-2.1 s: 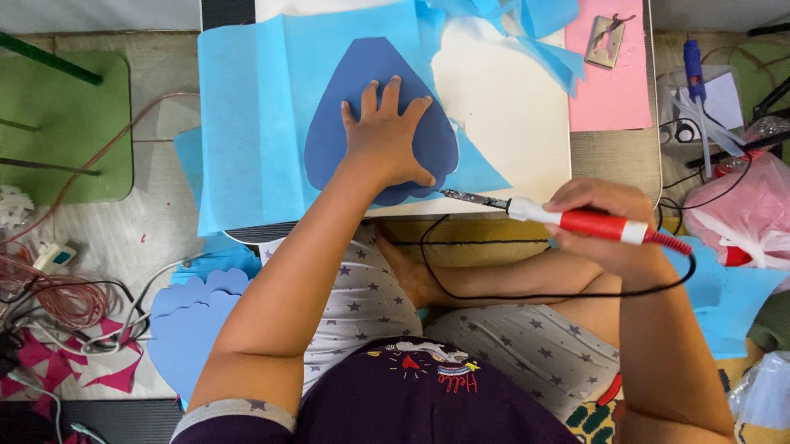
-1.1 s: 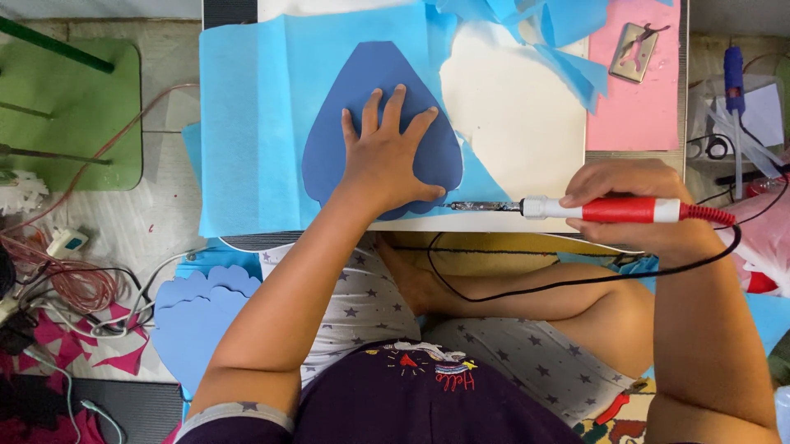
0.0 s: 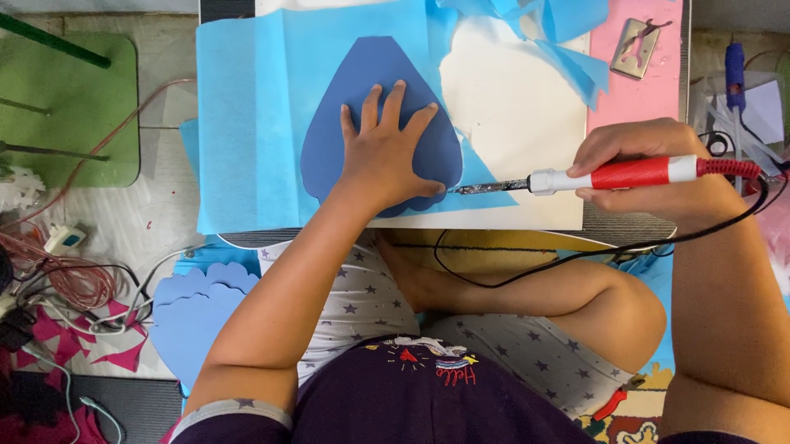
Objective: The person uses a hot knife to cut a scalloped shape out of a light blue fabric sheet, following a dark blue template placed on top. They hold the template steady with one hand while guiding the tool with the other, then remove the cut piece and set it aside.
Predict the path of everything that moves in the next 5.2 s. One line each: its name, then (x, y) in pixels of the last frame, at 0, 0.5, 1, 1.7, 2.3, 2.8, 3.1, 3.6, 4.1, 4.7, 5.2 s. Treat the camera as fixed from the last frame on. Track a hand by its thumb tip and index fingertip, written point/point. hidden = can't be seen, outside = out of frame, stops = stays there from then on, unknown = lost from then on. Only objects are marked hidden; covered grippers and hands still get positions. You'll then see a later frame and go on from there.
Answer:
red and white hot knife: (605, 176) (592, 193) (603, 176) (596, 194) (604, 183) (600, 290) (509, 323) (486, 312) (484, 306) (500, 303) (519, 286)
left hand: (441, 193)/(433, 107) (442, 192)/(433, 108) (441, 193)/(434, 108) (441, 194)/(434, 108) (442, 194)/(434, 108) (415, 203)/(433, 104) (405, 199)/(432, 104) (406, 198)/(429, 103) (411, 195)/(429, 102) (415, 192)/(430, 102) (420, 192)/(430, 100)
right hand: (584, 199)/(575, 177) (572, 216)/(563, 194) (583, 200)/(574, 179) (570, 215)/(565, 197) (580, 207)/(574, 185) (577, 275)/(583, 267) (491, 306)/(507, 300) (466, 302)/(481, 292) (463, 304)/(479, 289) (480, 299)/(490, 288) (496, 281)/(508, 272)

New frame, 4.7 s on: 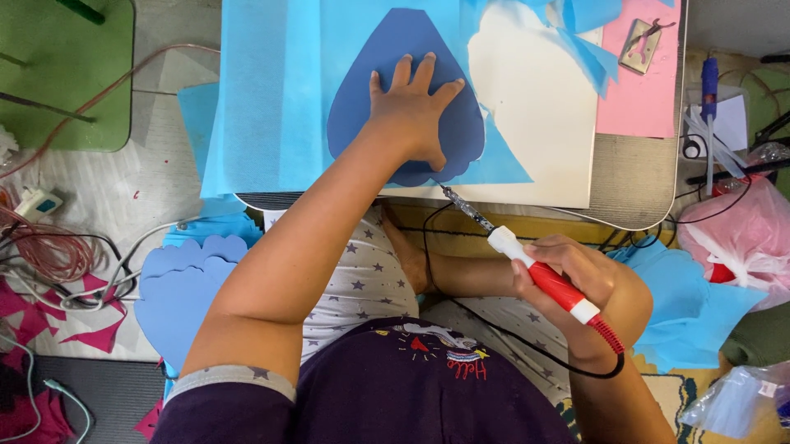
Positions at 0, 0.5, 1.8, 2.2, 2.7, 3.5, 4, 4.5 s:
red and white hot knife: (536, 271) (551, 257) (608, 157) (613, 151) (626, 168) (526, 279) (513, 266) (541, 263)
left hand: (441, 169)/(460, 81) (446, 170)/(460, 79) (451, 171)/(465, 72) (450, 170)/(465, 74) (451, 171)/(465, 74) (426, 160)/(454, 59) stops
right hand: (515, 268)/(526, 257) (528, 253)/(540, 244) (582, 176)/(583, 155) (586, 171)/(588, 150) (597, 179)/(608, 157) (510, 262)/(523, 262) (497, 246)/(511, 246) (518, 255)/(541, 242)

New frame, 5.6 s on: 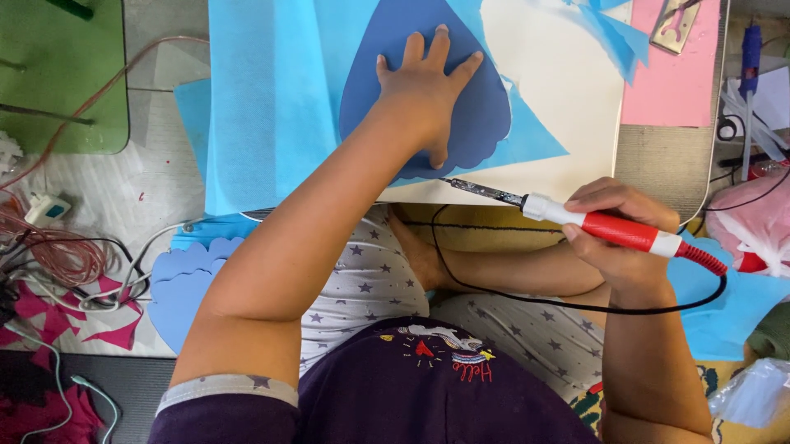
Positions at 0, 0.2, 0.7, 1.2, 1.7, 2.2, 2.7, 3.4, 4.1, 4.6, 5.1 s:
red and white hot knife: (595, 223) (595, 218) (606, 197) (617, 168) (623, 146) (623, 144) (613, 155) (629, 145) (563, 282) (546, 258) (542, 264)
left hand: (440, 171)/(477, 53) (440, 171)/(478, 54) (444, 171)/(480, 53) (446, 171)/(481, 52) (445, 170)/(482, 53) (446, 171)/(483, 53) (447, 172)/(482, 53) (447, 169)/(481, 55) (421, 163)/(473, 67) stops
right hand: (565, 223)/(574, 211) (565, 218)/(571, 205) (574, 201)/(579, 188) (588, 181)/(592, 163) (593, 159)/(596, 137) (595, 158)/(595, 138) (583, 170)/(586, 150) (601, 158)/(602, 140) (537, 268)/(582, 261) (521, 247)/(539, 238) (523, 253)/(535, 247)

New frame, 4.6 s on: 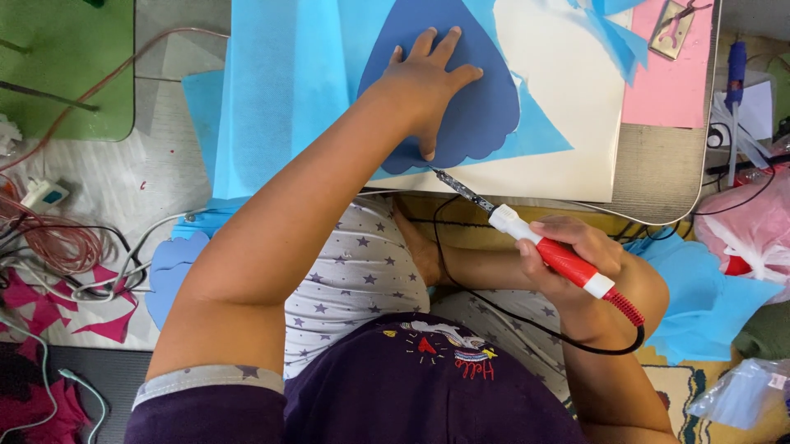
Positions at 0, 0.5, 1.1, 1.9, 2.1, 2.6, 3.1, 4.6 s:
red and white hot knife: (546, 250) (542, 254) (543, 252) (556, 248) (553, 247) (583, 241) (563, 246) (553, 241)
right hand: (522, 239)/(539, 231) (525, 244)/(536, 238) (525, 251)/(538, 235) (531, 239)/(546, 231) (531, 240)/(546, 234) (561, 233)/(576, 224) (542, 233)/(552, 229) (527, 237)/(538, 228)

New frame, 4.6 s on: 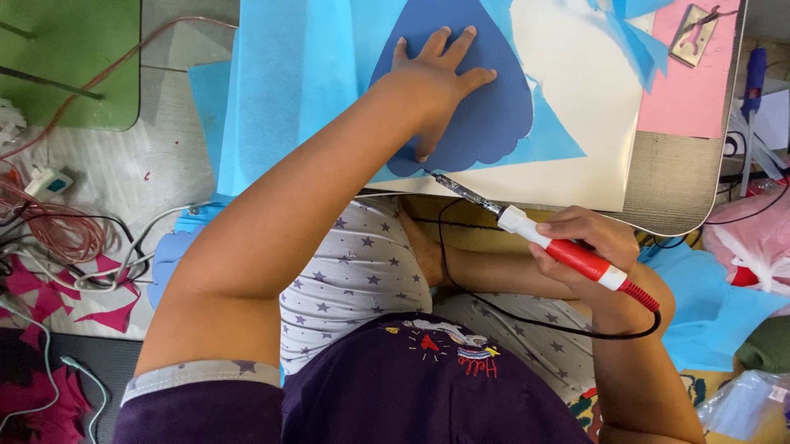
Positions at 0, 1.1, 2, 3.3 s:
red and white hot knife: (558, 249) (582, 238) (535, 257) (564, 271)
left hand: (419, 163)/(493, 71) (424, 164)/(497, 72) (418, 165)/(490, 73) (421, 164)/(486, 99)
right hand: (531, 244)/(543, 235) (556, 236)/(569, 223) (508, 251)/(526, 242) (536, 270)/(550, 248)

